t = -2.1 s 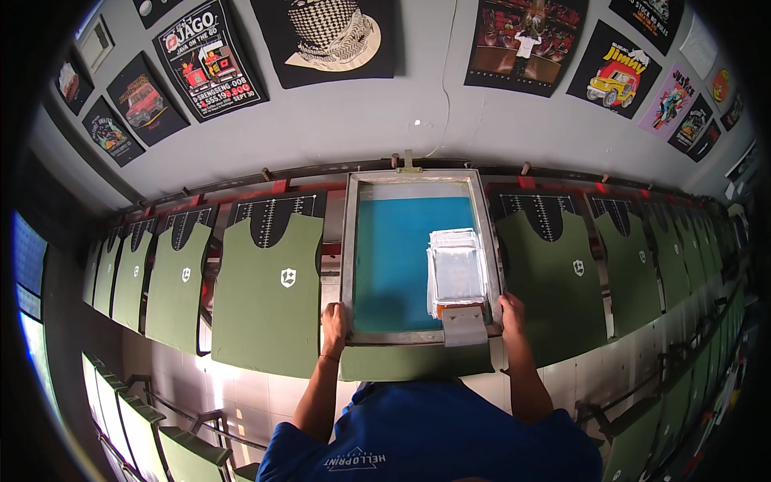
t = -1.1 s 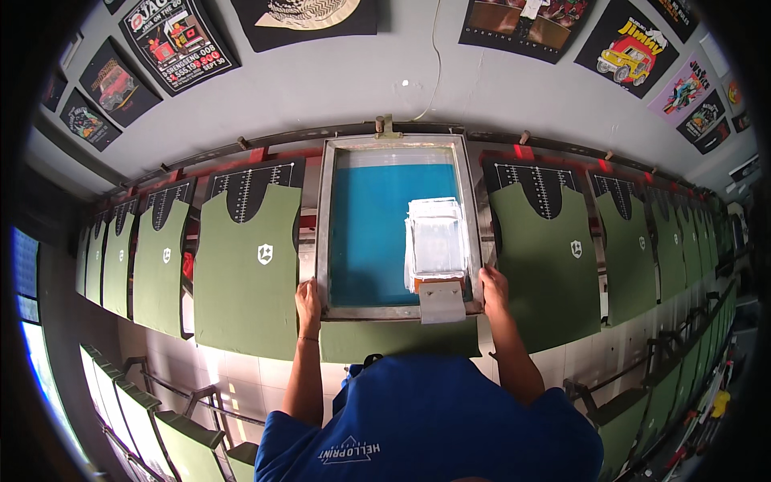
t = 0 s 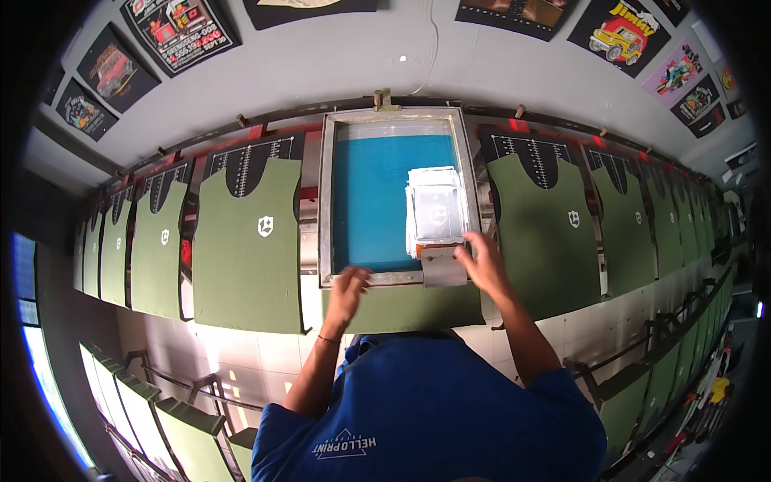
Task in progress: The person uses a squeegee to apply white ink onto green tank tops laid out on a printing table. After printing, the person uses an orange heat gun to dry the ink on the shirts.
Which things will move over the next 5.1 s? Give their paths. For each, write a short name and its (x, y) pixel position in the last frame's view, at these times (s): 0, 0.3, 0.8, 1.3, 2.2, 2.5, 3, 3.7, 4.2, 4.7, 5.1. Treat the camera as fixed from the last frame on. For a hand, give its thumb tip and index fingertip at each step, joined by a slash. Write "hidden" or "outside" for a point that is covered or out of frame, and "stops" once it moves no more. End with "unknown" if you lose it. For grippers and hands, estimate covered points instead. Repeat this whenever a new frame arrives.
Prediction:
metal printing screen with blue mesh: (398, 194) (398, 194) (395, 195) (396, 195) (397, 195) (397, 195) (397, 195) (397, 195) (401, 193) (409, 197) (502, 199)
squeegee with metal handle and orange blade: (443, 264) (446, 261) (434, 194) (437, 230) (439, 200) (442, 267) (437, 186) (441, 264) (450, 265) (460, 268) (552, 274)
left hand: (363, 272)/(369, 274) (438, 307)/(442, 314) (427, 281)/(440, 290) (426, 280)/(439, 290) (433, 212)/(436, 204) (432, 283)/(436, 266) (428, 195)/(434, 186) (410, 273)/(402, 254) (329, 250)/(326, 249) (330, 248)/(331, 254) (436, 263)/(434, 265)
right hand: (458, 252)/(467, 234) (459, 284)/(452, 265) (453, 198)/(452, 193) (450, 242)/(448, 231) (456, 208)/(448, 203) (453, 274)/(446, 265) (450, 191)/(443, 185) (453, 278)/(454, 255) (490, 242)/(488, 244) (498, 246)/(495, 250) (577, 253)/(571, 253)

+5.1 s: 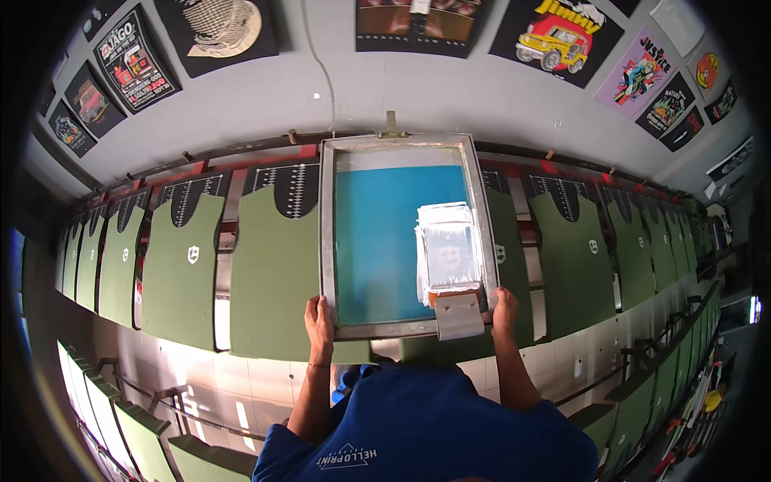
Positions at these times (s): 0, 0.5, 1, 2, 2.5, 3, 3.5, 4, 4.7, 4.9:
metal printing screen with blue mesh: (406, 234) (464, 235) (468, 234) (466, 234) (468, 232) (468, 232) (464, 232) (465, 234) (475, 233) (475, 233)
squeegee with metal handle and orange blade: (458, 315) (511, 297) (514, 297) (508, 298) (508, 297) (505, 295) (497, 220) (504, 286) (503, 234) (505, 287)
left hand: (321, 298)/(325, 299) (394, 286)/(390, 286) (388, 286)/(388, 287) (383, 289)/(377, 289) (467, 327)/(466, 333) (500, 321)/(501, 328) (491, 313)/(497, 322) (495, 313)/(498, 323) (505, 242)/(507, 231) (503, 296)/(506, 282)
right hand: (500, 290)/(495, 290) (537, 280)/(533, 286) (557, 273)/(548, 269) (547, 281)/(538, 277) (544, 279)/(534, 275) (516, 309)/(513, 293) (512, 223)/(506, 217) (517, 293)/(512, 281) (515, 237)/(508, 231) (516, 294)/(510, 284)

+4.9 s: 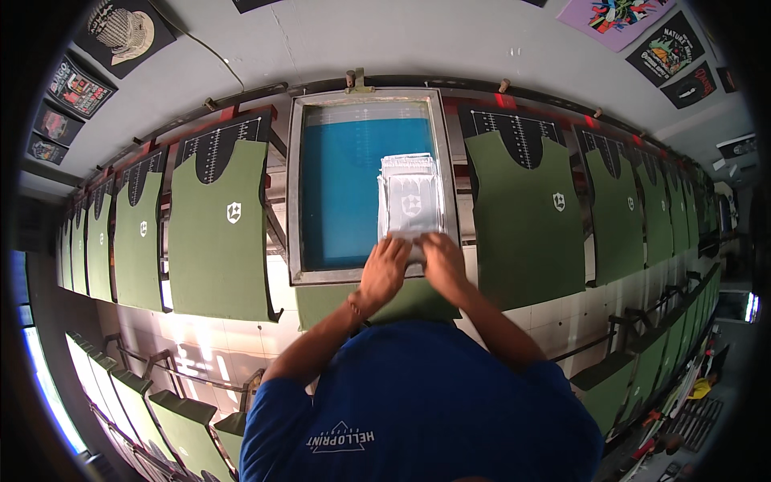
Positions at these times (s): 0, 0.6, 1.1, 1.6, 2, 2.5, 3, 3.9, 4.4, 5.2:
metal printing screen with blue mesh: (372, 182) (372, 182) (372, 182) (372, 182) (372, 182) (364, 187) (369, 184) (542, 188) (538, 180) (531, 182)
squeegee with metal handle and orange blade: (413, 248) (410, 181) (414, 249) (414, 197) (414, 258) (413, 256) (418, 258) (573, 255) (572, 242) (564, 246)
left hand: (404, 260)/(408, 242) (405, 193)/(407, 180) (405, 269)/(409, 252) (411, 208)/(413, 193) (406, 284)/(406, 262) (291, 247)/(281, 239) (283, 238)/(288, 248) (472, 236)/(465, 242) (471, 224)/(464, 234) (455, 232)/(454, 232)
right hand: (428, 256)/(419, 244) (424, 190)/(416, 180) (429, 262)/(420, 248) (431, 202)/(422, 192) (426, 278)/(417, 257) (456, 237)/(454, 235) (464, 231)/(456, 239) (587, 239)/(579, 245) (584, 226)/(577, 227) (582, 228)/(575, 224)

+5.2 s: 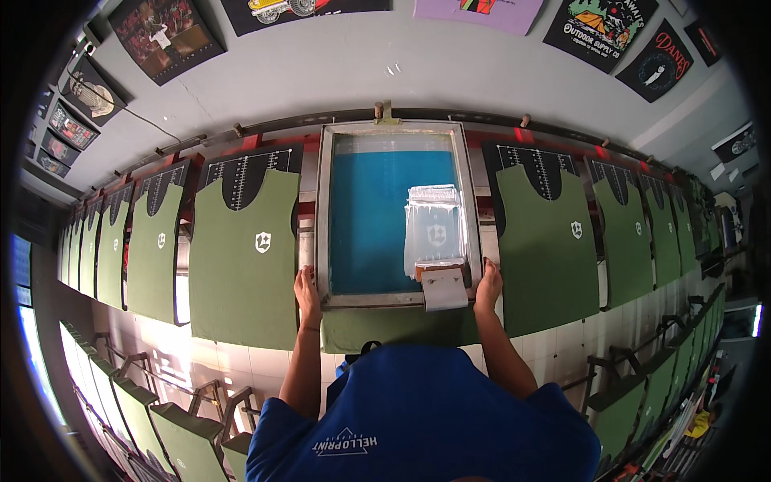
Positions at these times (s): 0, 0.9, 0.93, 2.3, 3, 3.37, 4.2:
squeegee with metal handle and orange blade: (442, 287) (441, 286) (441, 286) (437, 244) (438, 204) (440, 286) (437, 279)
left hand: (304, 267)/(314, 268) (411, 320)/(414, 327) (416, 320)/(419, 328) (430, 296)/(439, 309) (431, 212)/(433, 202) (426, 297)/(434, 283) (430, 288)/(434, 275)
right hand: (489, 264)/(485, 259) (488, 263)/(484, 258) (482, 265)/(482, 257) (451, 255)/(448, 243) (451, 211)/(443, 200) (454, 294)/(445, 281) (457, 285)/(449, 273)

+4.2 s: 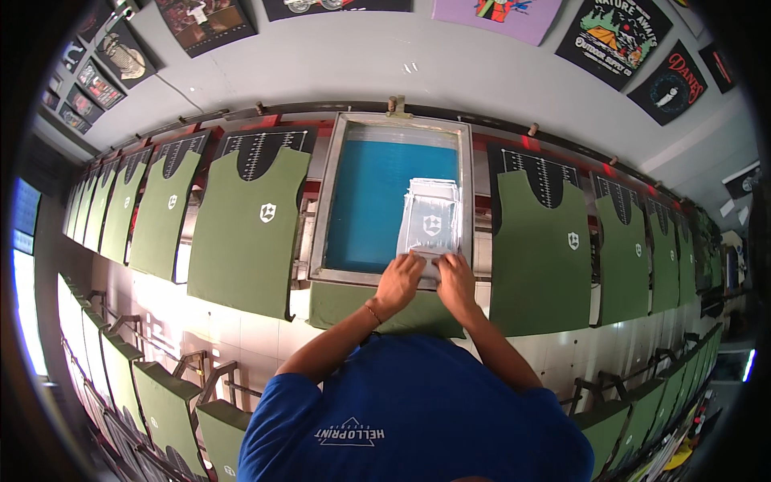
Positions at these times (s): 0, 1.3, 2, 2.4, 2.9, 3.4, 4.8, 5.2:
metal printing screen with blue mesh: (395, 198) (416, 205) (558, 225) (559, 220) (555, 219) (551, 220) (551, 220) (557, 219)
squeegee with metal handle and orange blade: (426, 266) (448, 282) (573, 289) (575, 280) (569, 284) (566, 284) (572, 212) (576, 270)
left hand: (418, 274)/(423, 262) (318, 245)/(322, 257) (484, 260)/(475, 267) (485, 254)/(477, 261) (479, 257)/(476, 259) (478, 257)/(472, 260) (559, 294)/(561, 302) (565, 298)/(561, 304)
right hand: (445, 276)/(439, 262) (491, 266)/(486, 267) (596, 276)/(593, 286) (597, 267)/(594, 271) (589, 269)/(585, 268) (587, 269)/(582, 268) (582, 217)/(580, 213) (584, 279)/(583, 266)

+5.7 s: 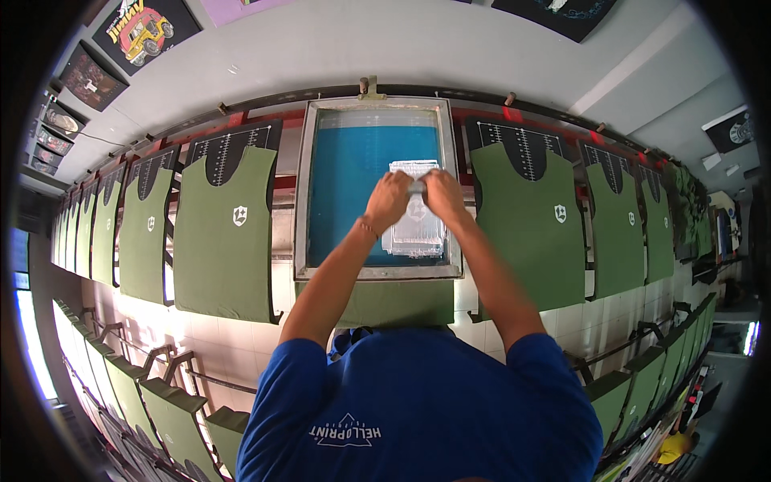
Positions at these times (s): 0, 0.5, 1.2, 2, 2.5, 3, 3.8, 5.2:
metal printing screen with blue mesh: (377, 187) (377, 187) (377, 187) (374, 191) (370, 192) (509, 198) (541, 190) (538, 196)
squeegee with metal handle and orange blade: (416, 186) (414, 264) (417, 245) (418, 258) (424, 258) (548, 271) (574, 250) (565, 251)
left hand: (404, 200)/(410, 186) (402, 277)/(409, 262) (406, 252)/(412, 235) (294, 240)/(295, 245) (290, 240)/(294, 250) (425, 253)/(421, 252) (477, 235)/(470, 236) (538, 264)/(537, 262)
right hand: (430, 195)/(420, 185) (430, 271)/(422, 258) (434, 249)/(424, 236) (456, 244)/(452, 241) (466, 235)/(459, 241) (573, 251)/(563, 256) (584, 235)/(579, 240) (577, 236)/(575, 233)

